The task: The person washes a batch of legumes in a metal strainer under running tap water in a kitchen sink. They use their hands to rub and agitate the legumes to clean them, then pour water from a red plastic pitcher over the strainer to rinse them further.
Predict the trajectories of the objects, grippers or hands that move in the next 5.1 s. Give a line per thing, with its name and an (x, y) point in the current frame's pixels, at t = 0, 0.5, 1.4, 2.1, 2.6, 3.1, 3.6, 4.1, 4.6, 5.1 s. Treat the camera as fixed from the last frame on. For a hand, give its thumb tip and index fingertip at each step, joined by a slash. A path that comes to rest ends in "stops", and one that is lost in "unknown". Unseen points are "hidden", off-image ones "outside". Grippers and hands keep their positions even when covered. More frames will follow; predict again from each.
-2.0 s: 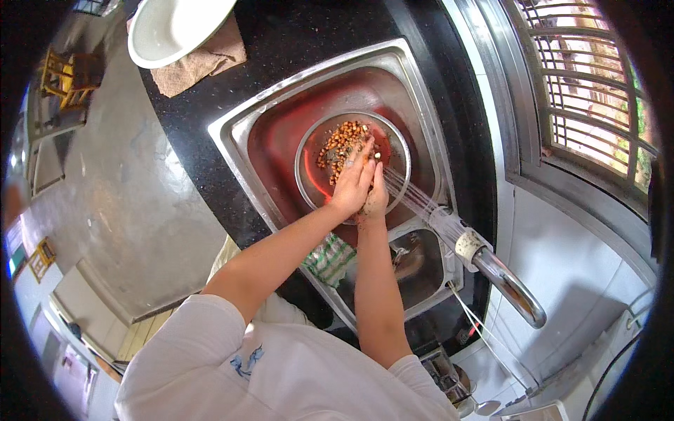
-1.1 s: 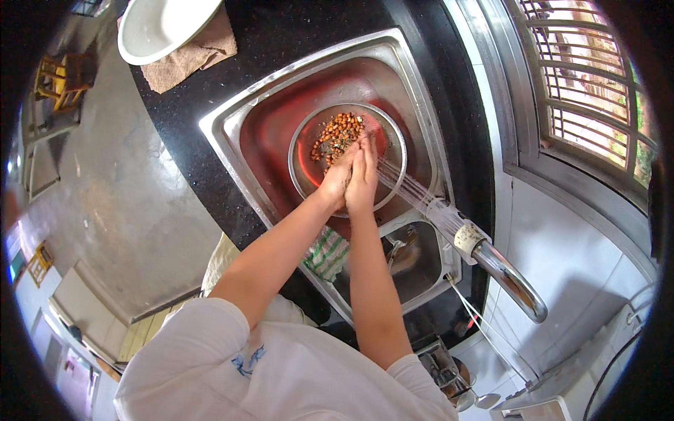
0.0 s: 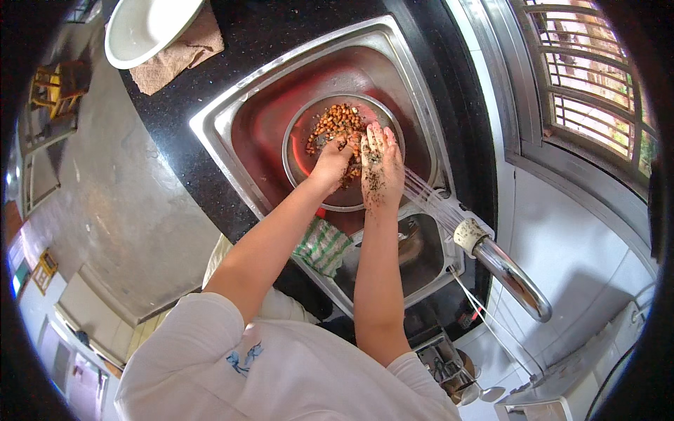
batch of mixed brown legumes: (342, 137) (342, 134) (347, 134) (339, 137) (344, 143) (351, 149) (350, 146) (347, 147) (350, 141) (341, 134)
left hand: (355, 144)/(360, 137) (341, 129)/(341, 135) (338, 144)/(339, 122) (356, 149)/(368, 139) (339, 136)/(355, 135) (351, 144)/(356, 133) (331, 125)/(348, 129) (338, 145)/(342, 133) (329, 140)/(342, 122) (335, 157)/(327, 137)
right hand: (395, 145)/(384, 129) (400, 127)/(380, 139) (341, 153)/(364, 133) (368, 140)/(365, 131) (397, 145)/(374, 146) (386, 153)/(379, 139) (392, 154)/(379, 144) (392, 150)/(369, 155) (345, 174)/(364, 143) (352, 145)/(358, 133)

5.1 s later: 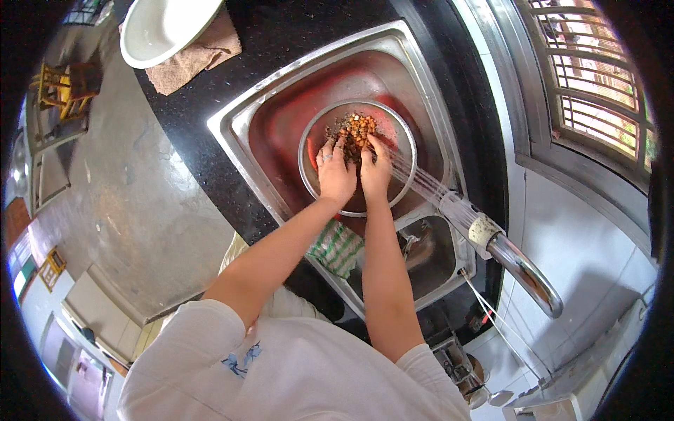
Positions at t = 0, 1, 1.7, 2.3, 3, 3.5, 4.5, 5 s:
batch of mixed brown legumes: (355, 137) (356, 141) (362, 149) (359, 146) (361, 138) (350, 135) stops
left hand: (349, 159)/(341, 139) (353, 151)/(367, 148) (350, 137)/(361, 138) (350, 124)/(358, 136) (344, 147)/(354, 127) (355, 161)/(330, 136) (347, 143)/(362, 144) (351, 147)/(363, 143)
right hand: (366, 148)/(371, 135) (366, 151)/(371, 147) (397, 146)/(390, 138) (400, 141)/(382, 141) (368, 164)/(378, 143) (365, 140)/(371, 122) (355, 152)/(357, 140) (362, 137)/(370, 137)

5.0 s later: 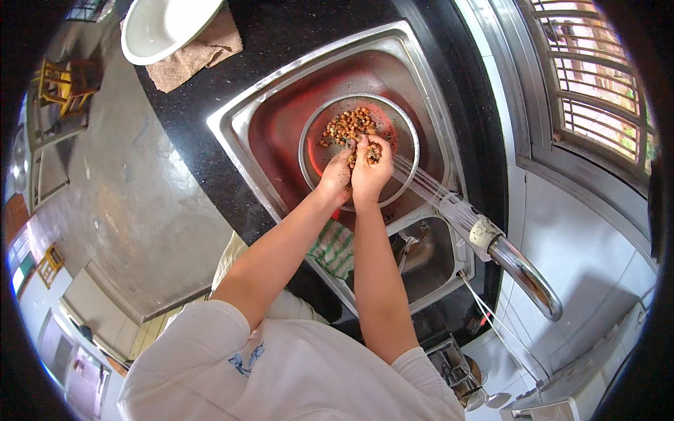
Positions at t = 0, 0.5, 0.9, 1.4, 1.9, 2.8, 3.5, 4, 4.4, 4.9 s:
batch of mixed brown legumes: (354, 135) (359, 145) (361, 135) (359, 139) (344, 137) (350, 143) (365, 154) (361, 149) (361, 150) (353, 141)
left hand: (351, 148)/(363, 144) (342, 138)/(348, 119) (364, 149)/(363, 146) (351, 157)/(360, 139) (353, 152)/(337, 140) (379, 157)/(382, 146) (363, 126)/(383, 127) (351, 126)/(368, 125) (366, 131)/(366, 129) (375, 160)/(375, 153)
right hand: (363, 138)/(370, 138) (386, 151)/(393, 137) (383, 145)/(367, 141) (375, 149)/(377, 138) (358, 131)/(353, 133) (390, 152)/(382, 141) (422, 167)/(405, 142) (415, 145)/(397, 127) (388, 142)/(388, 132) (379, 150)/(385, 137)

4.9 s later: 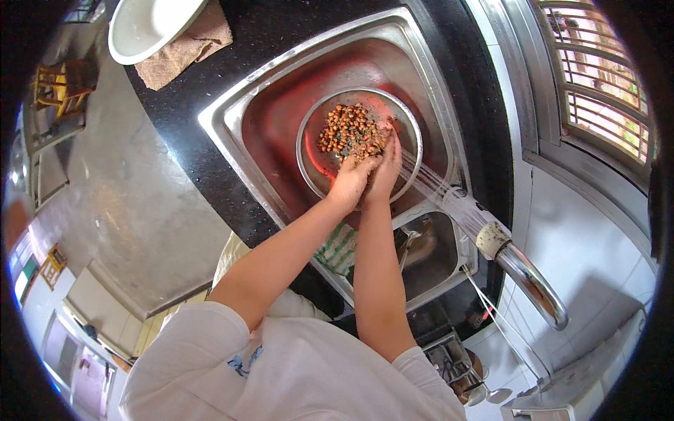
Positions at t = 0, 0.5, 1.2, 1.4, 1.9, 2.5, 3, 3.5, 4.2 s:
left hand: (376, 153)/(375, 146) (384, 155)/(384, 137) (375, 145)/(374, 124) (362, 133)/(367, 113) (342, 146)/(346, 124) (370, 142)/(368, 139) (388, 166)/(395, 151) (397, 155)/(402, 134) (382, 145)/(383, 122)
right hand: (380, 142)/(386, 129) (396, 144)/(380, 130) (387, 149)/(371, 134) (356, 167)/(374, 139) (375, 154)/(388, 126) (390, 132)/(372, 125) (392, 151)/(380, 137) (396, 148)/(381, 132) (396, 145)/(379, 134)

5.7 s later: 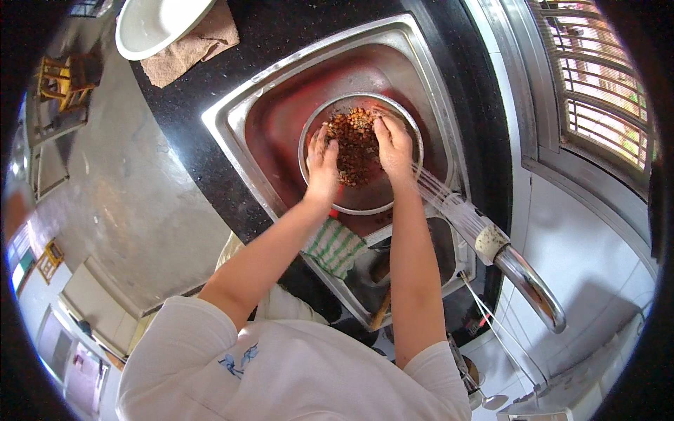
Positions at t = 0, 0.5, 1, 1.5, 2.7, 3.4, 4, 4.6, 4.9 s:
left hand: (336, 143)/(327, 130) (334, 147)/(345, 143) (364, 145)/(375, 141) (361, 140)/(376, 139) (361, 144)/(366, 140) (350, 171)/(330, 148) (332, 148)/(341, 145) (344, 155)/(344, 125) (352, 159)/(363, 134)
right hand: (379, 122)/(379, 114) (366, 129)/(362, 135) (378, 141)/(373, 131) (389, 133)/(383, 122) (373, 147)/(367, 132) (358, 125)/(355, 114) (350, 155)/(345, 136) (362, 155)/(379, 133) (363, 157)/(371, 137)

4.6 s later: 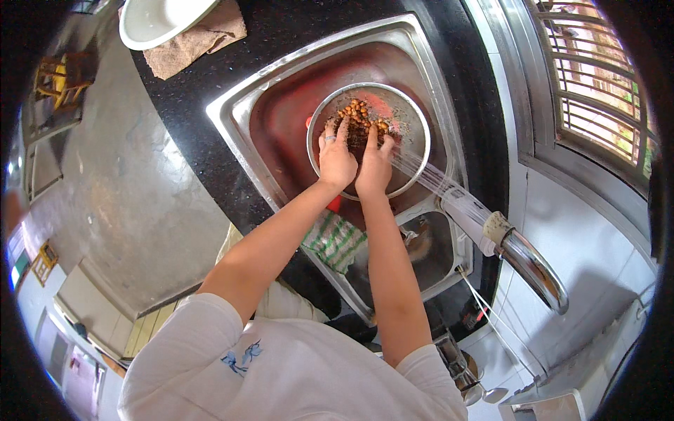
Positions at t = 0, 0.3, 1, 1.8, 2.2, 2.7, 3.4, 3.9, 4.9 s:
left hand: (344, 151)/(345, 121) (353, 154)/(364, 130) (355, 141)/(357, 131) (354, 124)/(350, 127) (356, 124)/(355, 126) (354, 120)/(352, 127) (352, 122)/(357, 126) (400, 127)/(387, 121) (384, 126)/(391, 131)
right hand: (362, 151)/(379, 129) (363, 152)/(371, 133) (391, 135)/(383, 128) (391, 112)/(383, 108) (405, 127)/(384, 114) (424, 143)/(384, 135) (403, 124)/(392, 115) (413, 155)/(401, 144) (393, 138)/(382, 123)

